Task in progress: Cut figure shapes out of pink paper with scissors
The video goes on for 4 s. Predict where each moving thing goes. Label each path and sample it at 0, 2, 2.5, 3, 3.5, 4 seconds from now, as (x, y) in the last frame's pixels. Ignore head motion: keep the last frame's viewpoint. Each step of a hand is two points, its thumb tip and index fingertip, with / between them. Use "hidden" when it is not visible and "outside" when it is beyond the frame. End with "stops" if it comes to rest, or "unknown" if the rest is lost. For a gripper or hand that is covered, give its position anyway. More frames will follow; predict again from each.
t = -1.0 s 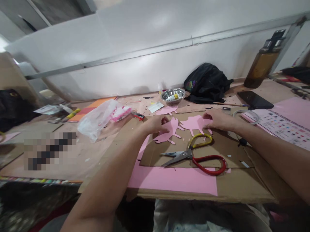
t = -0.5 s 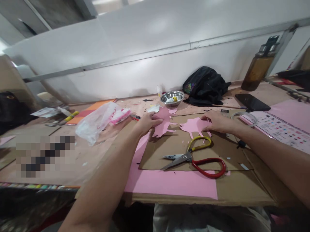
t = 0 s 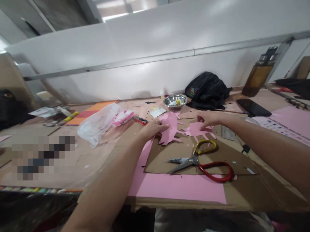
pink paper animal cutout: (169, 130) (147, 128) (145, 133) stops
pink paper animal cutout: (198, 129) (155, 122) stops
black fabric piece: (209, 88) (209, 88) (206, 97) (201, 106) (195, 122) (186, 113)
left hand: (170, 129)/(163, 128) (149, 122)/(146, 122) (145, 113)/(144, 111) (169, 114)/(169, 118) (179, 124)/(177, 112) (167, 119)/(169, 120)
right hand: (203, 129)/(200, 124) (208, 114)/(207, 115) unknown

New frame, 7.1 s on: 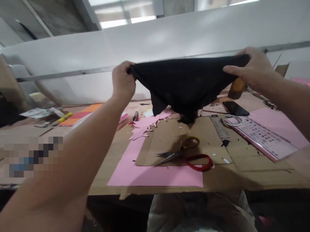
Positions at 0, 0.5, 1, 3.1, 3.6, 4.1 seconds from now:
black fabric piece: (186, 84) (186, 88) (191, 114) (201, 121) (201, 123) (194, 123)
scissors with red and yellow handles: (182, 153) (182, 153) (182, 153) (182, 153) (180, 153) (218, 142)
left hand: (134, 79)/(139, 72) (135, 78)/(128, 75) (157, 92)/(152, 92) (176, 110)/(172, 111) (171, 99)/(169, 108) (167, 120)/(167, 120)

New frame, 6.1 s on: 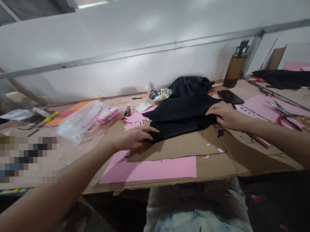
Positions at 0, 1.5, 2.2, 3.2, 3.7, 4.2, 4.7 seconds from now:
black fabric piece: (183, 116) (181, 132) (187, 125) (186, 112) (185, 93) (183, 111) (193, 130)
right hand: (215, 118)/(205, 117) (193, 122)/(192, 128) (193, 110)/(191, 106) (191, 101)/(190, 105) unknown

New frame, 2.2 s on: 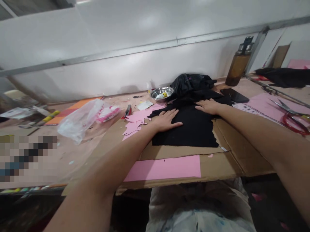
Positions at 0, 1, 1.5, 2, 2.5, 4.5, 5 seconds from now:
black fabric piece: (189, 124) (188, 111) (188, 92) (187, 110) (196, 129) stops
left hand: (182, 124)/(178, 111) (167, 115)/(171, 115) (176, 89)/(171, 86) (170, 124)/(169, 122) (181, 131)/(181, 121) unknown
right hand: (195, 109)/(193, 105) (194, 100)/(193, 103) unknown

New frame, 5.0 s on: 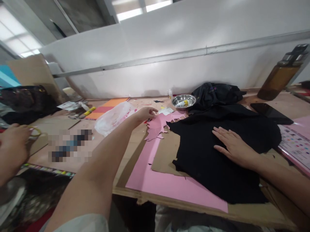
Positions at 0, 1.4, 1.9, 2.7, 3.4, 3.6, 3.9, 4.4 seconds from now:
pink paper animal cutout: (159, 122) (168, 134) (169, 135) (138, 110) (145, 117) (147, 119) (149, 122) (154, 127)
left hand: (156, 120)/(159, 114) (158, 114)/(164, 124) (164, 129)/(165, 124) (128, 113)/(129, 106) (136, 116)/(136, 110) (139, 116)/(138, 111) (142, 117)/(141, 113) (150, 120)/(150, 119)

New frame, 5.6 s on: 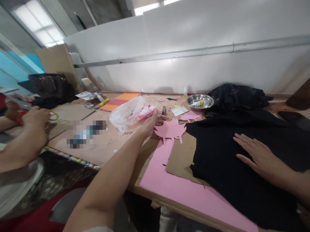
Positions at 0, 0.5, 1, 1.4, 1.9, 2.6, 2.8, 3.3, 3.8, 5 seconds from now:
pink paper animal cutout: (171, 130) (171, 130) (171, 130) (171, 130) (171, 130) (172, 130) (173, 129) (163, 114) (198, 127) (189, 138)
left hand: (160, 109)/(166, 119) (158, 108)/(166, 120) (163, 110)/(168, 121) (164, 111)/(168, 122) (165, 110)/(169, 122) (168, 131)/(173, 123) (169, 131)/(173, 123) (162, 119)/(156, 117) (194, 131)/(186, 127) (176, 118)/(177, 117)

